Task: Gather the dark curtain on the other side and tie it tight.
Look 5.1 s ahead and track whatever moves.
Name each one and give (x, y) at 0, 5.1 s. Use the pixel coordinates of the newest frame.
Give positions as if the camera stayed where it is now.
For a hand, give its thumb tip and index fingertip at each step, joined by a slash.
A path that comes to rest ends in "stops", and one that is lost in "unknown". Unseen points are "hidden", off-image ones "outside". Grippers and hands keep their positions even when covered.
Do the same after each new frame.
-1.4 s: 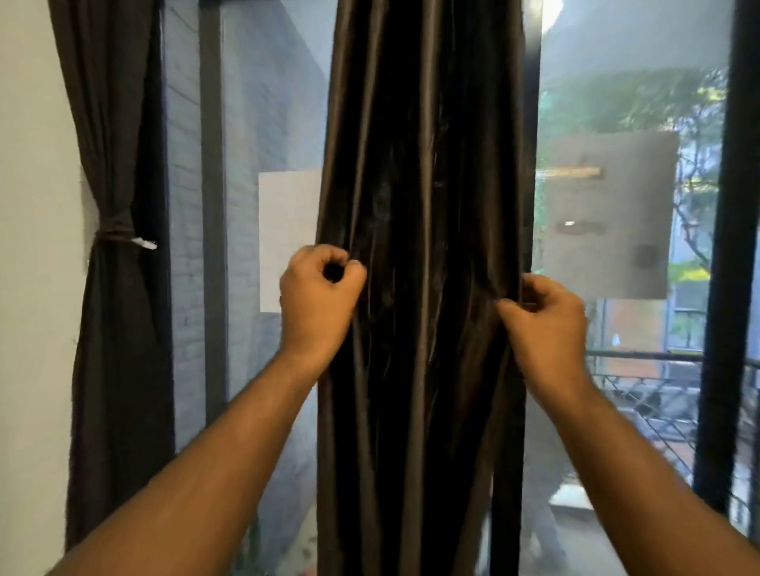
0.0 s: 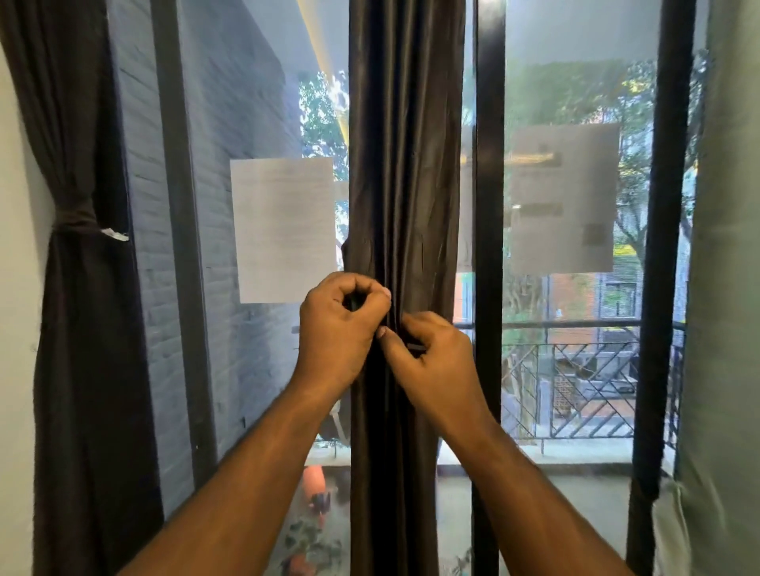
dark brown satin curtain: (404, 273) (446, 265)
left hand: (381, 288)/(388, 291) (432, 263)/(426, 234)
right hand: (383, 327)/(393, 349) (469, 285)/(457, 276)

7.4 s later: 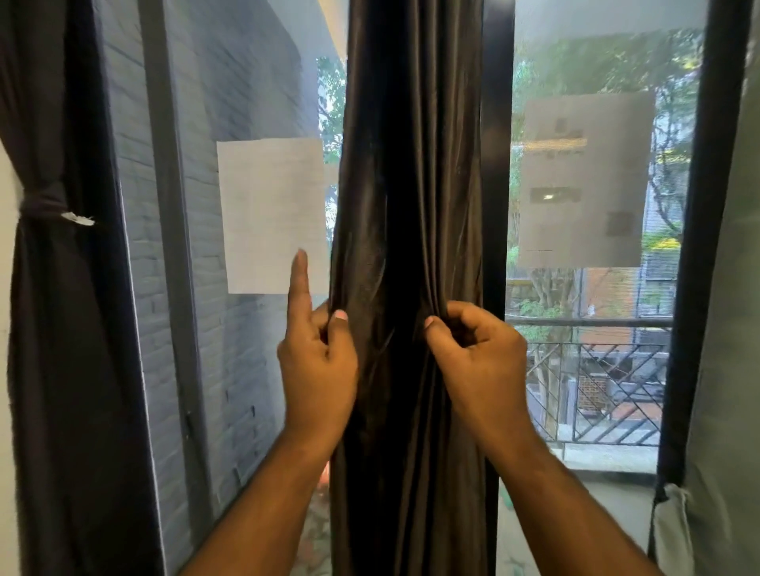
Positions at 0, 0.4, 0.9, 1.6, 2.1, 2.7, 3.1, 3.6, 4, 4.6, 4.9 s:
dark brown satin curtain: (406, 285) (412, 272) (421, 266) (413, 250) (410, 251) (399, 248) (404, 282) (412, 211) (410, 263) (403, 258) (400, 270)
dark brown fabric tie strap: hidden (348, 260) (348, 260) (459, 250) (459, 258) (408, 248) (383, 233) (379, 242) (413, 233) (404, 214) (406, 217)
left hand: (347, 311)/(319, 254) (404, 341)/(429, 311) (425, 285)/(421, 277) (419, 271)/(406, 235) (405, 222)/(407, 239) (395, 223)/(372, 196) (409, 175)/(398, 243) (426, 232)/(406, 248) (413, 218)/(404, 235) (410, 220)/(402, 209) (396, 207)/(389, 212)
right hand: (427, 316)/(424, 317) (402, 320)/(423, 307) (422, 311)/(423, 288) (409, 297)/(455, 189) (411, 283)/(441, 205) (412, 223)/(420, 212) (404, 227)/(407, 221) (361, 280)/(363, 240) (432, 240)/(427, 228) (413, 228)/(390, 194) (384, 247)/(396, 226)

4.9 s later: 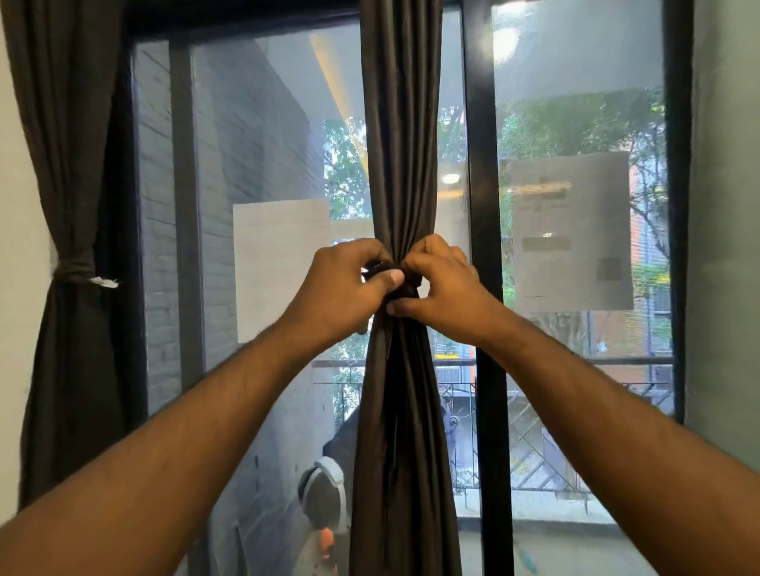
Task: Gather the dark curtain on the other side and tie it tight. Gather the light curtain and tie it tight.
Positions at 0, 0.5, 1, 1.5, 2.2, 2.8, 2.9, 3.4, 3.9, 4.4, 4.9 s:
dark brown satin curtain: (400, 327) (401, 318) outside stops
dark brown fabric tie strap: (405, 277) (401, 263) (392, 267) (403, 271) (403, 271) hidden hidden hidden hidden hidden hidden
light green curtain: (724, 261) (724, 261) (724, 261) (724, 261) (724, 261) outside outside outside outside outside outside
left hand: (396, 268)/(390, 273) (399, 232)/(394, 242) (358, 244)/(353, 261) (363, 271)/(356, 216) (674, 152)/(695, 115) outside outside outside outside outside outside
right hand: (386, 303)/(396, 284) (384, 282)/(406, 268) (439, 285)/(450, 292) (465, 266)/(466, 268) (736, 180)/(738, 171) outside outside outside outside outside outside

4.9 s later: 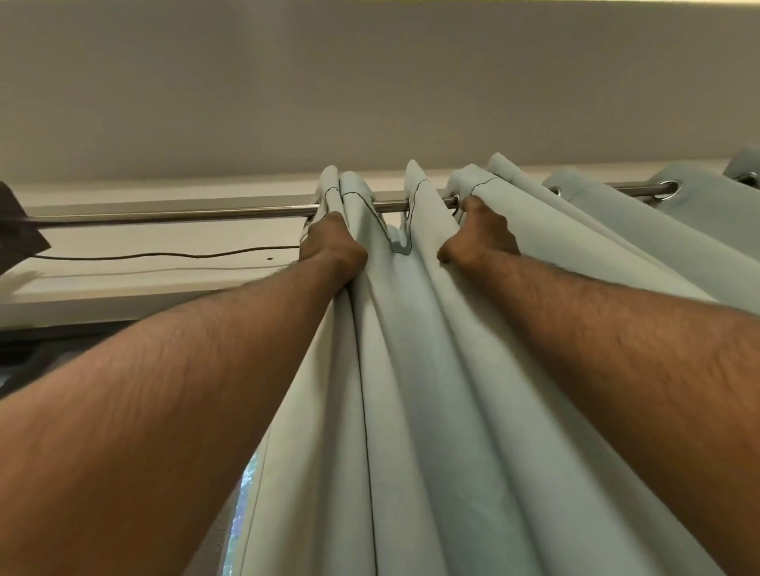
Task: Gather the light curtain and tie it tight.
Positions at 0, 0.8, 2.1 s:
light green curtain: (433, 392) (190, 431) (266, 386)
left hand: (355, 254)/(342, 230) (192, 257)/(173, 219) (246, 257)/(236, 231)
right hand: (449, 248)/(461, 208) (203, 272)/(192, 265) (349, 254)/(338, 235)

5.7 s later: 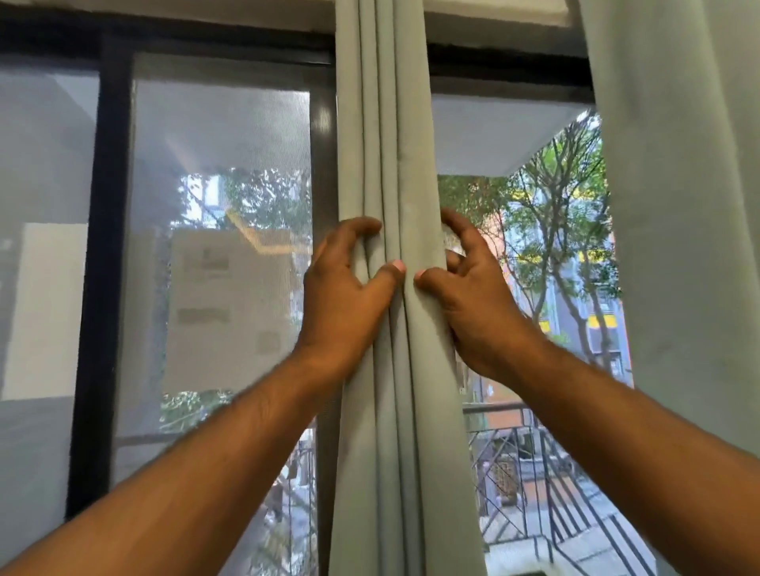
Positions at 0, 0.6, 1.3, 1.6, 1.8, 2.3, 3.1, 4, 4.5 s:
light green curtain: (398, 303) (413, 359) (398, 356) (393, 349) (394, 338) (403, 343) (399, 457) outside outside
left hand: (402, 260)/(372, 232) (412, 313)/(406, 287) (344, 331)/(333, 323) (388, 333)/(381, 340) (381, 341)/(370, 348) (399, 364)/(399, 349) outside outside outside
right hand: (420, 275)/(432, 209) (410, 298)/(400, 304) (454, 321)/(451, 314) (402, 330)/(395, 306) (418, 329)/(426, 262) (402, 332)/(414, 311) outside outside outside

